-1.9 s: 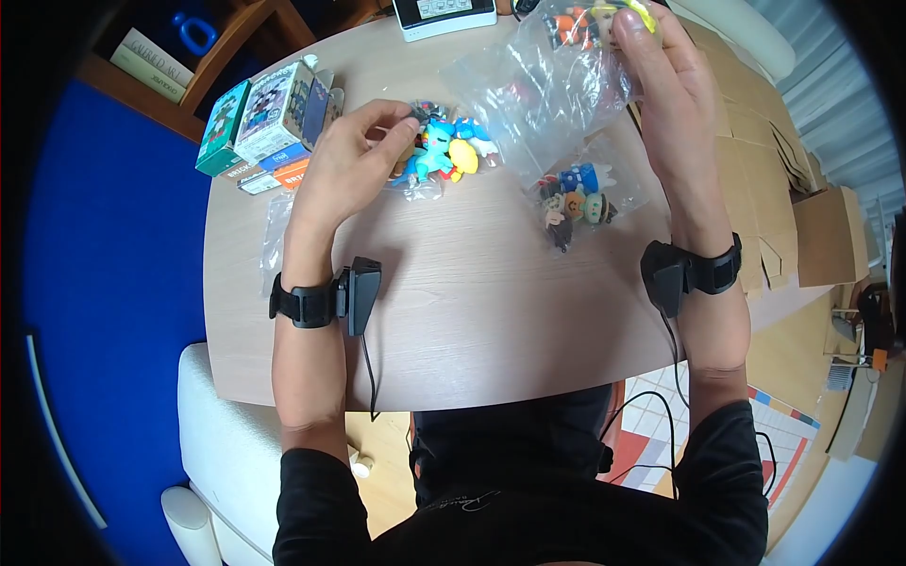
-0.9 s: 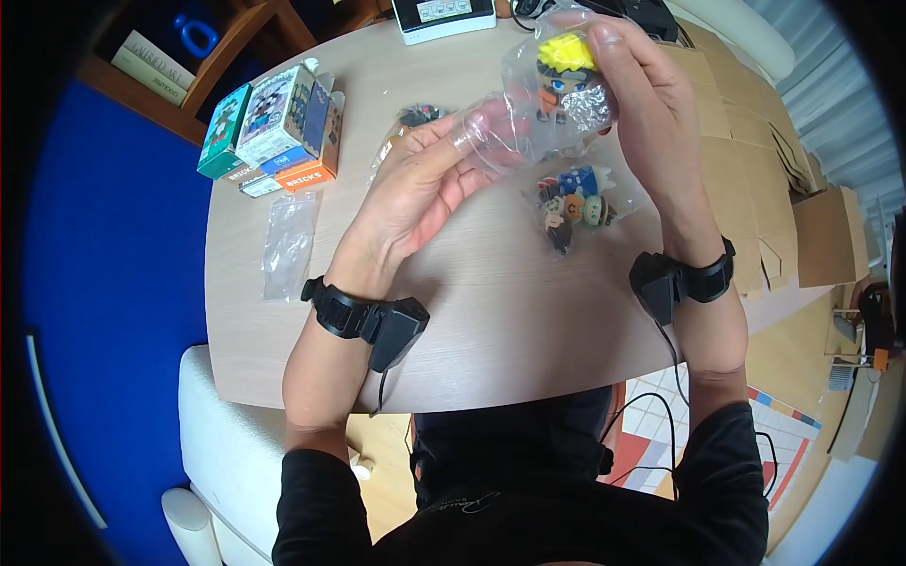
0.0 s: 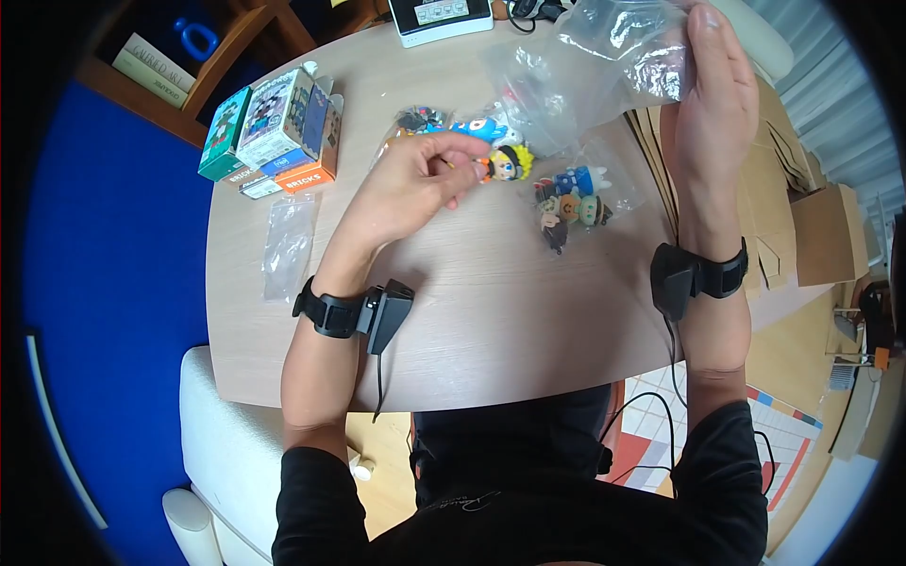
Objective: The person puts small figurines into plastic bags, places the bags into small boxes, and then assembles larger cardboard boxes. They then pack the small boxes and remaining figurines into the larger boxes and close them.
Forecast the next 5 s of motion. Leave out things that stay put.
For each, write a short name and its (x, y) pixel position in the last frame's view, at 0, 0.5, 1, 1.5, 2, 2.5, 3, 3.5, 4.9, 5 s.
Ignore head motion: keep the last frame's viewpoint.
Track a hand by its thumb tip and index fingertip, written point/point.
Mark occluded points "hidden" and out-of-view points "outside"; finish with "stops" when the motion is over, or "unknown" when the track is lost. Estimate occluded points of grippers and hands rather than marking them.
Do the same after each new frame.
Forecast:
clear plastic bag: (595, 68) (529, 79) (398, 70) (287, 248) stops
yellow-haired Naruto figurine: (503, 164) (489, 186) stops
clear plastic bag: (413, 125) (413, 125) (413, 125) (413, 125) (413, 125) (430, 172) (429, 163) (365, 177) (447, 220) (448, 220)
red and yellow tiger figurine: hidden hidden hidden hidden hidden hidden (396, 143) (351, 159) hidden hidden
black robot figurine: (420, 120) (420, 120) (420, 120) (420, 120) (420, 120) (420, 120) hidden hidden (413, 215) (410, 216)
figurine in light blue shirt: hidden hidden hidden hidden hidden hidden hidden (385, 156) (488, 219) (495, 224)
brown capybara figurine: hidden hidden (398, 153) (398, 153) (398, 153) (398, 153) (422, 136) (379, 123) stops
left hand: (485, 170)/(486, 157) (456, 112)/(480, 85) (304, 92)/(330, 83) (253, 174)/(243, 163) (360, 217)/(346, 195) (388, 155)/(384, 171) (384, 145)/(397, 150) (323, 175)/(341, 164) (458, 230)/(472, 236) (458, 228)/(474, 234)
right hand: (704, 10)/outside (620, 22)/(590, 8) (591, 39)/(581, 12) (576, 44)/(566, 18) (559, 66)/(547, 30) (543, 103)/(522, 72) (581, 535)/(513, 556) (577, 404)/(522, 384) (523, 239)/(508, 221) (525, 239)/(510, 216)

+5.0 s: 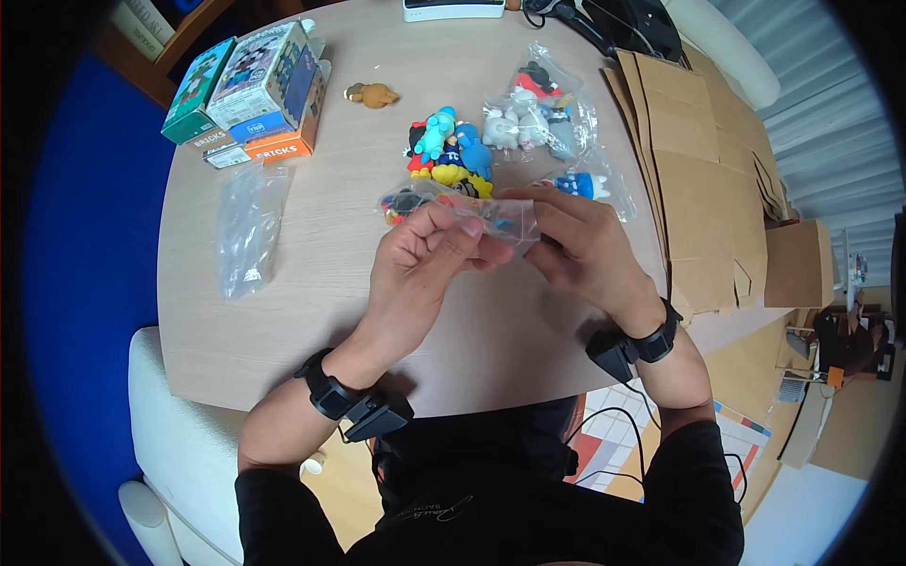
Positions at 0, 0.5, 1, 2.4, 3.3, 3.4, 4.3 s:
clear plastic bag: (460, 216) (474, 225) (501, 210) (470, 202) (498, 231) (495, 230) (471, 217)
red and yellow tiger figurine: hidden (460, 224) (476, 196) (460, 205) (500, 245) (500, 244) (518, 233)
black robot figurine: (403, 205) (418, 237) (432, 177) (394, 200) (434, 223) (426, 224) (397, 203)
figurine in light blue shirt: (498, 224) (499, 211) (534, 233) (513, 250) stops
left hand: (467, 226)/(482, 234) (487, 291)/(507, 295) (400, 172)/(499, 220) (392, 168)/(434, 137) (416, 176)/(466, 160) (410, 173)/(463, 159) (372, 159)/(426, 168)
right hand: (529, 243)/(520, 218) (540, 218)/(535, 204) (559, 229)/(567, 223) (564, 199)/(543, 183) (518, 267)/(519, 213) (519, 271)/(521, 217) (530, 252)/(532, 201)

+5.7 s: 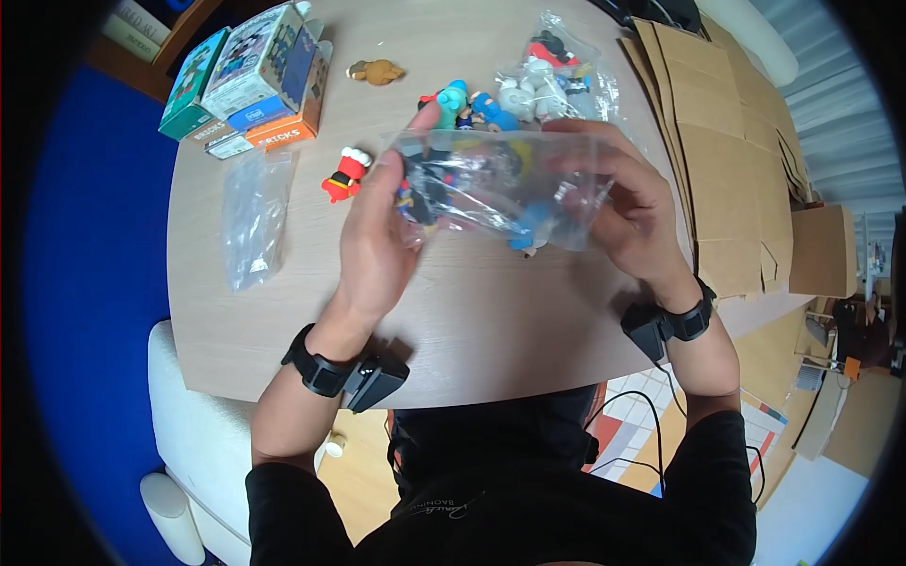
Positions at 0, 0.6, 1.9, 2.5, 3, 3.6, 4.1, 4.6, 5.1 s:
clear plastic bag: (498, 188) (497, 204) (505, 212) (412, 148) (393, 113) (492, 181) (325, 120) (252, 225) (252, 225)
black robot figurine: (429, 181) (431, 215) (498, 235) (533, 156) (455, 172) (406, 236) stops
left hand: (385, 147)/(432, 114) (392, 167)/(435, 189) (391, 151)/(417, 145) (282, 125)/(303, 116) (273, 129)/(304, 113) (406, 142)/(422, 128) (235, 147)/(237, 111) (218, 271)/(215, 251) (294, 238)/(267, 188)
right hand: (568, 196)/(555, 172) (555, 207)/(525, 180) (527, 258)/(510, 203) (570, 177)/(561, 150) (577, 165)/(558, 121) (562, 180)/(563, 119) (583, 163)/(585, 100) (589, 167)/(590, 101) (611, 139)/(613, 99)

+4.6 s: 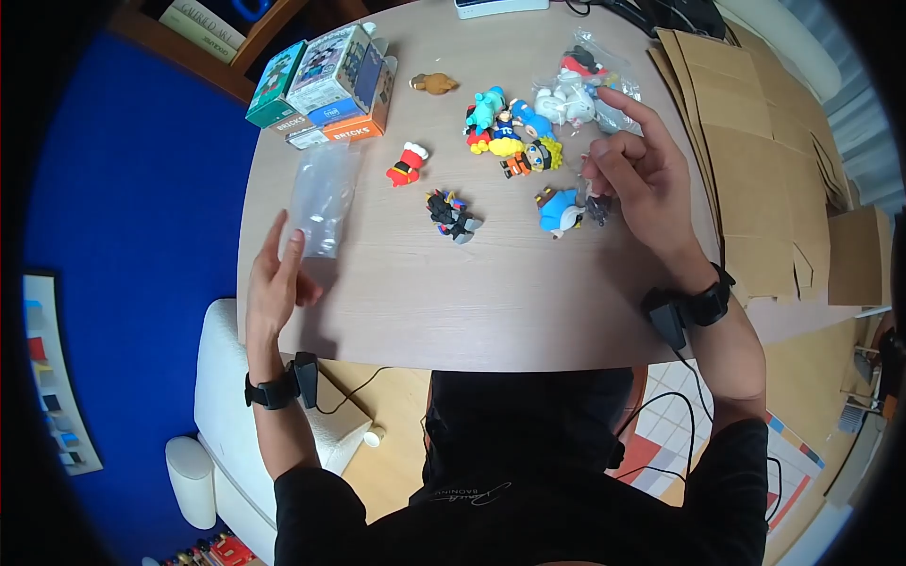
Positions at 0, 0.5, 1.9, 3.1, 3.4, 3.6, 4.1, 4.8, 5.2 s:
clear plastic bag: (597, 201) (597, 201) (639, 144) (554, 172) (541, 167) (540, 165) (525, 211) (528, 221) (423, 137)
white rabbit figurine in blue: (621, 157) (621, 157) (627, 128) (543, 154) (534, 146) (533, 150) (535, 188) (543, 203) (586, 122)
green and orange figurine with hat: hidden (625, 184) (632, 167) (547, 192) (540, 184) (539, 188) (530, 233) (532, 246) (414, 173)
dark-haired doll figurine: (596, 200) (596, 200) hidden (513, 200) (501, 188) (501, 187) (482, 207) (482, 218) (382, 161)
left hand: (294, 228)/(291, 217) (362, 215)/(341, 174) (545, 251)/(574, 237) (505, 184)/(526, 168) (500, 186)/(511, 156) (495, 186)/(511, 156) (496, 219)/(505, 181) (502, 226)/(502, 200) (372, 159)/(397, 134)
right hand: (602, 154)/(600, 99) (627, 134)/(628, 99) (661, 109)/(651, 114) (627, 131)/(617, 116) (626, 152)/(612, 145) (629, 161)/(606, 152) (566, 229)/(555, 180) (567, 238)/(559, 206) (613, 153)/(602, 151)

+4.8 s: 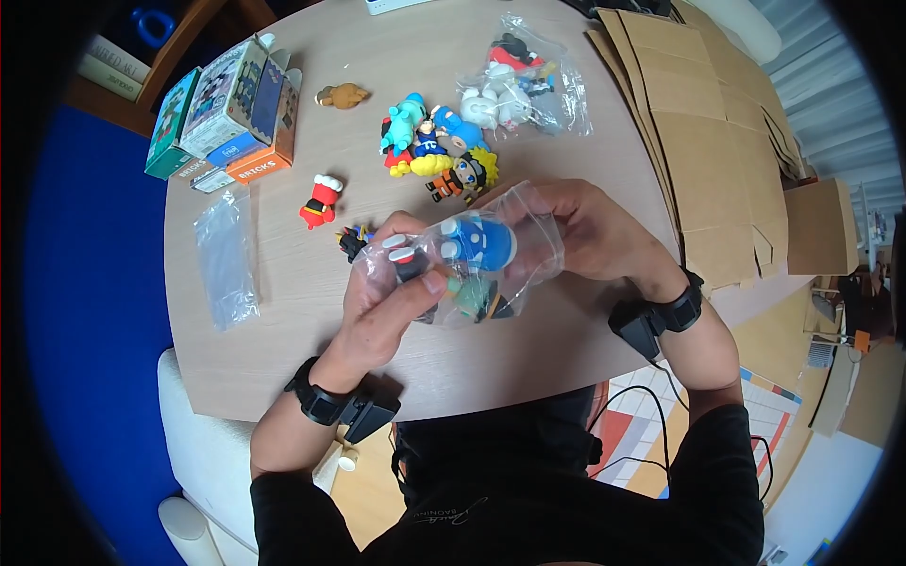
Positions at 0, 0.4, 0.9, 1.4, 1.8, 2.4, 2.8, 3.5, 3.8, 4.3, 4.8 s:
clear plastic bag: (464, 255) (327, 174) (445, 213) (487, 239) (484, 250) (422, 195) (417, 178) (454, 201) (478, 221) (485, 236) (484, 239)
white rabbit figurine in blue: (481, 242) (529, 138) hidden hidden hidden (436, 256) stops
green and orange figurine with hat: (474, 294) (321, 225) (440, 241) (479, 262) (481, 261) (539, 183) (498, 163) (427, 133) stops
dark-haired doll figurine: (411, 269) (279, 223) (390, 243) (432, 253) (432, 250) (359, 196) (337, 204) (392, 217) (430, 238) (455, 257) (473, 250)
left hand: (435, 278)/(431, 242) (267, 224)/(294, 182) (399, 276)/(403, 187) (464, 283)/(458, 218) (464, 277)/(445, 200) (348, 217)/(357, 163) (297, 202)/(334, 154) (348, 199)/(377, 156) (373, 225)/(407, 163) (383, 217)/(424, 166) (386, 210)/(426, 170)
right hand: (513, 273)/(499, 235) (562, 170)/(548, 167) (549, 186)/(527, 164) (524, 280)/(501, 245) (522, 302)/(491, 245) (570, 216)/(535, 170) (542, 185)/(518, 141) (541, 224)/(524, 214) (514, 246)/(487, 202) (512, 270)/(483, 220) (517, 282)/(498, 239)

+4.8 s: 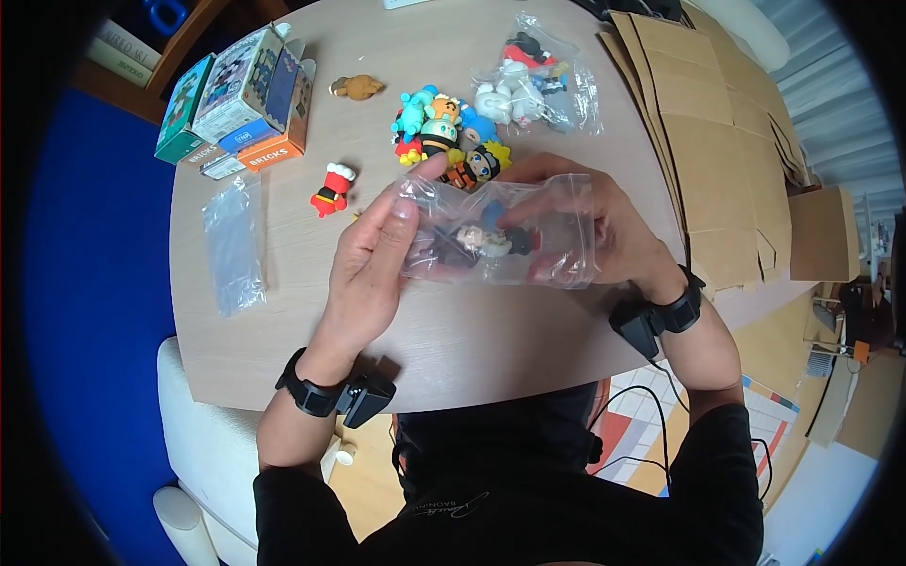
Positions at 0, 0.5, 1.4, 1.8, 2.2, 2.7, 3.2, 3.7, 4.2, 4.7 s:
clear plastic bag: (495, 231) (442, 193) (459, 204) (414, 202) (235, 247) stops
dark-haired doll figurine: (484, 242) (507, 205) (470, 192) (455, 187) stops
clear bag of white and grey figurines: (532, 103) (532, 103) (532, 103) (532, 103) (532, 103) (532, 103) (541, 108) (608, 124) (580, 179) (468, 207)
left hand: (403, 197)/(442, 161) (338, 174)/(371, 139) (393, 202)/(334, 123) (327, 217)/(343, 179) (200, 297)/(195, 265) (226, 280)/(220, 256) (448, 227)/(478, 223) (482, 187)/(487, 145) (514, 257)/(517, 205) (416, 228)/(451, 190)
right hand: (528, 274)/(511, 230) (533, 224)/(531, 186) (535, 223)/(511, 149) (544, 180)/(528, 119) (541, 176)/(526, 124) (579, 125)/(591, 90) (594, 108)/(601, 68) (671, 91)/(679, 52) (658, 112)/(644, 57) (592, 168)/(572, 140)

